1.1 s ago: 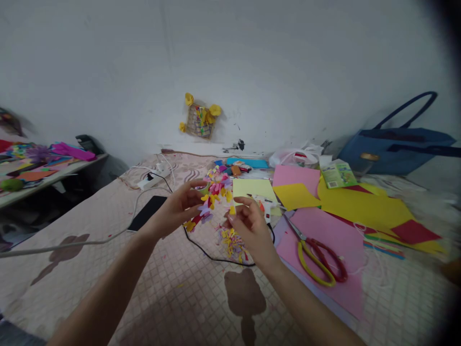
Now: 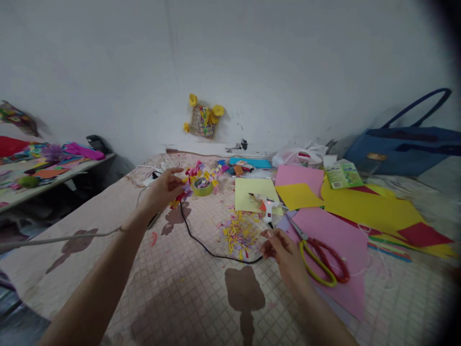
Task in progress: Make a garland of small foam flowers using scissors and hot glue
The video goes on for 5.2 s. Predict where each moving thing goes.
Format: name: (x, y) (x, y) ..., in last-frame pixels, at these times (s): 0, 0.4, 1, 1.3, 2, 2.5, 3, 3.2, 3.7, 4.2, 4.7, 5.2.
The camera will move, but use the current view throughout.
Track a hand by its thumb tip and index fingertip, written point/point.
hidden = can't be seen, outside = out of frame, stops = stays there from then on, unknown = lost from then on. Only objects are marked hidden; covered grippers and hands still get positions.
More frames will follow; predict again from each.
colorful foam flower garland: (193, 183) (186, 181) (199, 184) (199, 181) (196, 180) (196, 183) (201, 179) (208, 172) (226, 171) (225, 172) (231, 170) (241, 169)
left hand: (187, 189)/(185, 173) (180, 187)/(178, 172) (194, 190)/(193, 172) (194, 189)/(193, 171) (182, 189)/(181, 175) (185, 191)/(183, 178) (200, 185)/(197, 172) (209, 179)/(204, 164) (224, 174)/(224, 162) (226, 175)/(223, 166) (228, 174)/(226, 166) (212, 166)/(210, 160)
right hand: (270, 233)/(267, 239) (339, 238)/(338, 241) (237, 199)/(238, 185) (222, 208)/(218, 208) (346, 221)/(339, 228) (349, 231)/(345, 236) (320, 232)/(315, 234) (315, 236)/(308, 238) (257, 248)/(262, 248) (230, 207)/(238, 197) (240, 197)/(244, 195) (250, 193)/(249, 197)

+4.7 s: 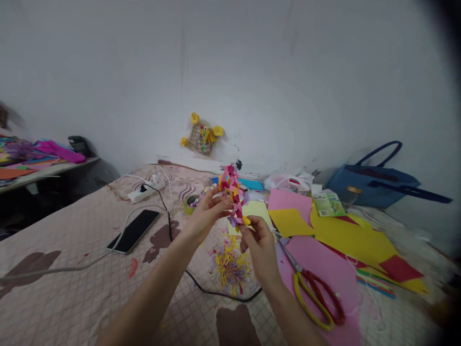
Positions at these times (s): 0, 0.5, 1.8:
colorful foam flower garland: (233, 196) (243, 195) (245, 195)
left hand: (232, 200)/(228, 191) (216, 191)/(213, 184) (209, 189)/(210, 193)
right hand: (242, 226)/(245, 223) (252, 223)/(250, 226) (251, 222)/(252, 225)

